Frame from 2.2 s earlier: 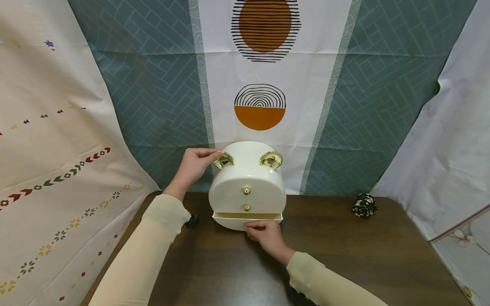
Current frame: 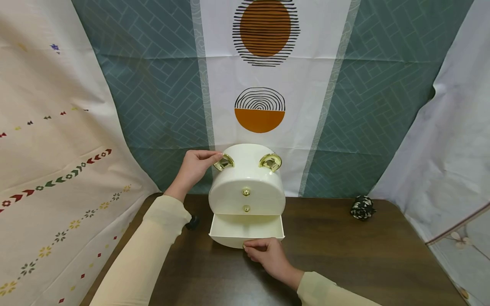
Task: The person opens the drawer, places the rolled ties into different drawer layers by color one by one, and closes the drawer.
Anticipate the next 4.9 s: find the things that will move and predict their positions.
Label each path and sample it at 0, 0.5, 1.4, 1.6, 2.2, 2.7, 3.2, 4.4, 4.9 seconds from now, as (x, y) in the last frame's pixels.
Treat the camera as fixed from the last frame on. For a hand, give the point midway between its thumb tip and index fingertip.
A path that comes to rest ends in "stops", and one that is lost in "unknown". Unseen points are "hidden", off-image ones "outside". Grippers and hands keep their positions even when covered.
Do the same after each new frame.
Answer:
rolled black floral tie: (362, 208) (362, 208) (362, 208) (362, 208) (362, 208) (363, 207) (354, 207) (340, 201) (318, 193)
right hand: (242, 249) (257, 243) (346, 167) (357, 172) (372, 201) (370, 207) (362, 210) (341, 201) (321, 191)

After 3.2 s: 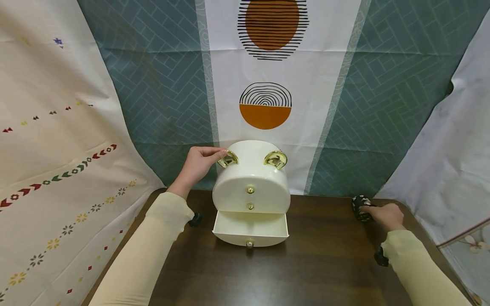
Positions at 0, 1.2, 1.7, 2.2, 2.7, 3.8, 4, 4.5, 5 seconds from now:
rolled black floral tie: (362, 208) (348, 202) (325, 193) (316, 185) (308, 186) (273, 205) (268, 211) (266, 219) (262, 222)
right hand: (371, 211) (349, 201) (328, 191) (319, 184) (311, 184) (274, 206) (270, 211) (266, 217) (263, 220)

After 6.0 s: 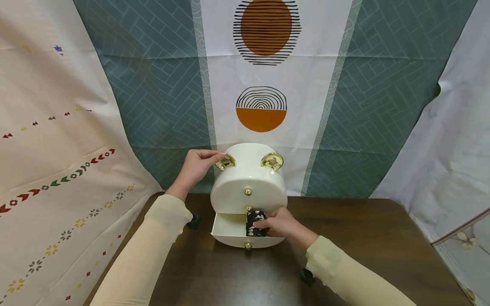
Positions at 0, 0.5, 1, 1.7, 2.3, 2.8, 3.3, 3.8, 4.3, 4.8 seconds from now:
right hand: (260, 226) (251, 228) (248, 226) (249, 227) (257, 224) (252, 243) (246, 246) stops

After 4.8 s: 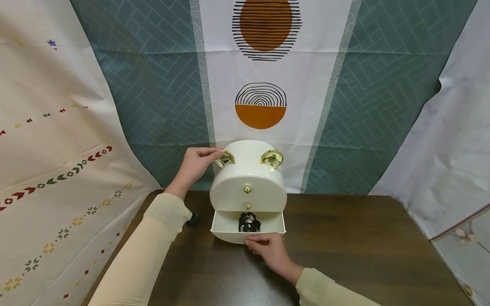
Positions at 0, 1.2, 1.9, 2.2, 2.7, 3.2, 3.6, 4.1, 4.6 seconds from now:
cream drawer with gold knob: (248, 233) (248, 229) (248, 225) (248, 224) (248, 220) (247, 218) (248, 216) stops
right hand: (244, 243) (245, 237) (245, 235) (245, 233) (245, 228) (245, 225) (245, 223) stops

